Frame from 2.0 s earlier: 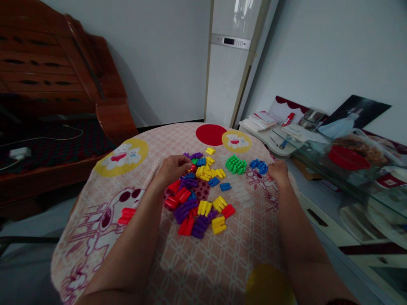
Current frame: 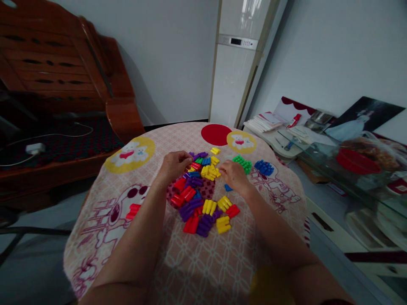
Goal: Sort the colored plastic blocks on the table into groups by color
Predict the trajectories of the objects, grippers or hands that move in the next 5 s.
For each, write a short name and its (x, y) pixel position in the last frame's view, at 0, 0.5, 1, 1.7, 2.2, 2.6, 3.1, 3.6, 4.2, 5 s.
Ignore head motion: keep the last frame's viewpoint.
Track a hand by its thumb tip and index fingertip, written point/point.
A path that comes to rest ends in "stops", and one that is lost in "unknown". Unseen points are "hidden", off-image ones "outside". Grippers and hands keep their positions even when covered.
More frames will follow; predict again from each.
blue plastic block: (196, 175) (220, 168) (243, 162) (259, 165) hidden hidden hidden hidden hidden hidden
blue plastic block: (206, 162) (206, 162) (206, 162) (206, 162) (209, 166) (212, 169) (257, 182) (267, 174) hidden hidden
blue plastic block: (228, 187) (228, 187) (228, 187) (228, 187) (228, 187) (228, 187) (228, 187) (228, 187) (230, 187) (276, 176)
right hand: (221, 170)/(220, 172) (191, 175)/(191, 175) (246, 160)/(242, 158) (259, 164)/(258, 164) (202, 164)/(204, 162) (215, 170)/(207, 165) (257, 184)/(253, 179) (267, 173)/(265, 171) (230, 186)/(232, 189) (282, 171)/(279, 171)

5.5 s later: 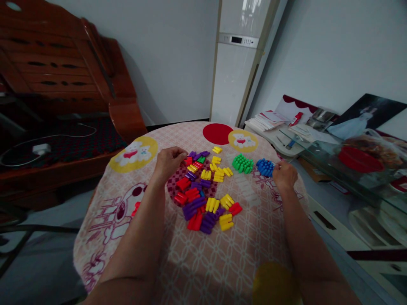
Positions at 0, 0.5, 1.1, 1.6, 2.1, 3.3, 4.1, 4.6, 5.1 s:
blue plastic block: (202, 194) (218, 185) (237, 175) (260, 167) hidden hidden hidden hidden hidden
yellow plastic block: (227, 202) (227, 202) (227, 202) (227, 202) (227, 202) (227, 202) (257, 182) (248, 184) (284, 182)
left hand: (187, 155)/(187, 156) (184, 155)/(184, 156) (185, 154)/(184, 156) (187, 154)/(186, 156) (184, 155)/(183, 156) (162, 176)/(159, 175) (176, 176)/(177, 174) stops
right hand: (278, 166)/(276, 166) (205, 195)/(206, 196) (235, 172)/(233, 171) (261, 166)/(260, 166) (257, 167)/(256, 168) (235, 188)/(234, 193) (254, 184)/(254, 177) (248, 185)/(246, 179) (283, 185)/(284, 177)

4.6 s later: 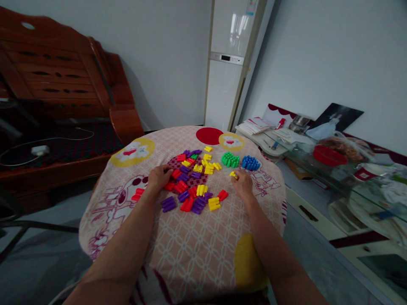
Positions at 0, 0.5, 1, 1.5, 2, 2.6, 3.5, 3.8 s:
yellow plastic block: (234, 175) (264, 173) (265, 178) (265, 178) (265, 178) (265, 178) hidden hidden
yellow plastic block: (202, 190) (202, 190) (203, 188) (209, 180) (270, 170) (268, 181) (258, 177) hidden
left hand: (171, 170)/(172, 170) (171, 170)/(172, 170) (199, 194)/(206, 186) (209, 176)/(209, 177) stops
right hand: (234, 177)/(233, 173) (264, 176)/(265, 170) (236, 175)/(234, 172) (213, 184)/(206, 176) (274, 173)/(271, 171) (273, 179)/(274, 181) (256, 178)/(259, 176) (261, 176)/(260, 174)

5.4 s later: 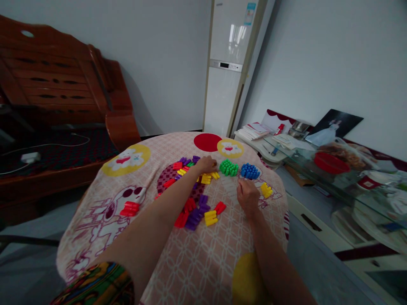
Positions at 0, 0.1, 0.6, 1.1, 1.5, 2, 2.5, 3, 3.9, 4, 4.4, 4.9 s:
yellow plastic block: hidden hidden hidden (223, 189) (222, 188) (226, 186) (257, 182) (257, 185) (259, 186) (259, 186) hidden hidden
yellow plastic block: hidden hidden hidden hidden hidden hidden (214, 188) (215, 190) (221, 188) (224, 189) (239, 191) (261, 188)
left hand: (221, 165)/(219, 161) (217, 174)/(217, 172) (209, 184)/(215, 177) (219, 191)/(223, 185) (217, 186)/(223, 182) (217, 187)/(224, 181) (213, 191)/(218, 185) (213, 193)/(219, 190) (222, 192)/(224, 189) (223, 194)/(227, 190) (222, 190)/(225, 188) (206, 182)/(212, 178)
right hand: (241, 185)/(237, 185) (240, 185)/(236, 186) (228, 186)/(224, 181) (226, 186)/(223, 182) (220, 192)/(219, 184) (229, 187)/(225, 181) (261, 182)/(257, 179) (263, 183)/(258, 181) (225, 186)/(223, 185) (227, 187)/(226, 187) (244, 192)/(241, 187) (266, 189)/(261, 186)

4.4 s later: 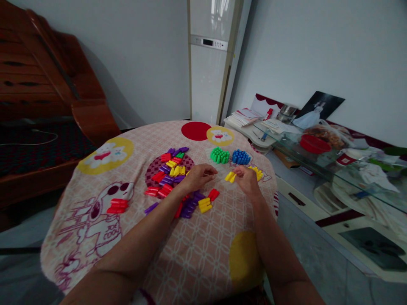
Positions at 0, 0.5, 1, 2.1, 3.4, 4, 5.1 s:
yellow plastic block: (231, 177) (252, 173) (248, 173) hidden hidden hidden hidden
yellow plastic block: hidden hidden hidden hidden (193, 174) (208, 178) (253, 179)
left hand: (214, 177)/(217, 175) (197, 172)/(203, 167) (186, 169)/(190, 167) (207, 178)/(209, 176) (191, 177)/(198, 171) (207, 180)/(207, 179) (170, 156)/(172, 154)
right hand: (236, 177)/(232, 173) (256, 173)/(251, 170) (250, 171)/(247, 172) (228, 176)/(226, 177) (237, 176)/(235, 176) (219, 184)/(217, 182) (255, 176)/(257, 175)

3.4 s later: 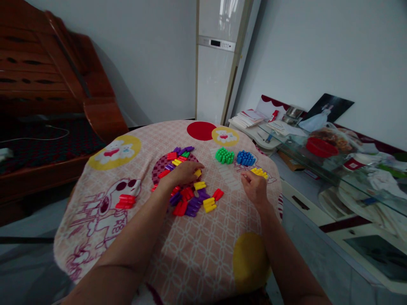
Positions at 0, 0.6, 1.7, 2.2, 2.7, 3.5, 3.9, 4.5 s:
yellow plastic block: (198, 173) (213, 178) (258, 180) hidden hidden hidden hidden hidden
yellow plastic block: hidden hidden (184, 170) (187, 170) (218, 179) (264, 187) (262, 184) hidden
left hand: (196, 176)/(203, 170) (213, 179)/(212, 178) (176, 154)/(178, 153) (187, 172)/(189, 168) (216, 184)/(222, 176) (221, 182)/(224, 178) (221, 181)/(223, 178) (189, 161)/(193, 157)
right hand: (242, 177)/(240, 177) (224, 184)/(222, 182) (260, 178)/(262, 177) (243, 180)/(241, 180) (226, 182)/(222, 181) (270, 189)/(264, 184) (267, 186)/(265, 183) (259, 185)/(263, 187)

